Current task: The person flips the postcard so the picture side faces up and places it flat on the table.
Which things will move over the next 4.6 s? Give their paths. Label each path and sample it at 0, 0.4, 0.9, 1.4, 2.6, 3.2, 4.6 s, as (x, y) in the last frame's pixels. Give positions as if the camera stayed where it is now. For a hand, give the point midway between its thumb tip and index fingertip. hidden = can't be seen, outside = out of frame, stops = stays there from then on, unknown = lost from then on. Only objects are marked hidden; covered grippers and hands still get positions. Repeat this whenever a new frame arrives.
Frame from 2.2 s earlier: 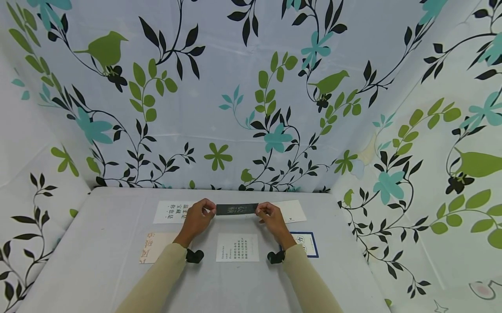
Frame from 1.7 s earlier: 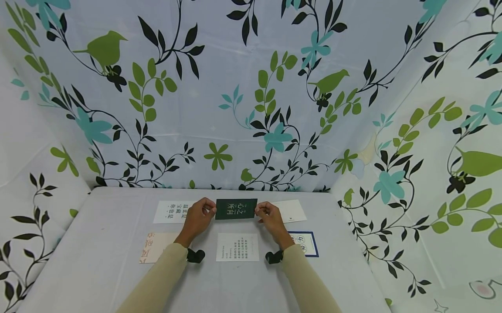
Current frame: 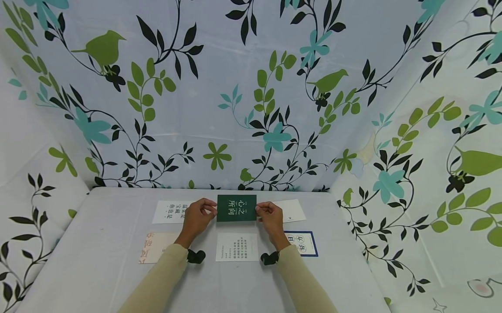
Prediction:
left hand: (213, 208) (212, 208) (211, 209) (211, 212) (211, 215) (212, 216) (232, 214)
right hand: (253, 206) (253, 207) (253, 209) (252, 211) (251, 214) (251, 215) (266, 213)

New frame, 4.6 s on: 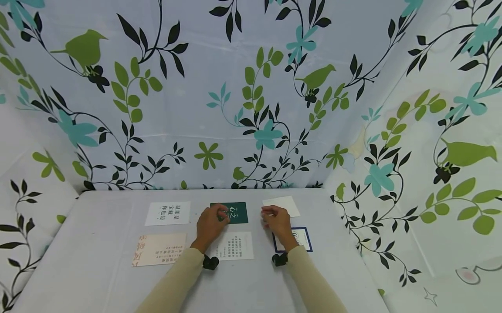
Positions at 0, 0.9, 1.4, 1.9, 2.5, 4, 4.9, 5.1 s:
left hand: (225, 214) (240, 214) (248, 215) (254, 217) (259, 217) stops
right hand: (259, 211) (269, 211) (276, 212) (280, 212) (286, 209) (292, 210) (298, 209) (298, 209)

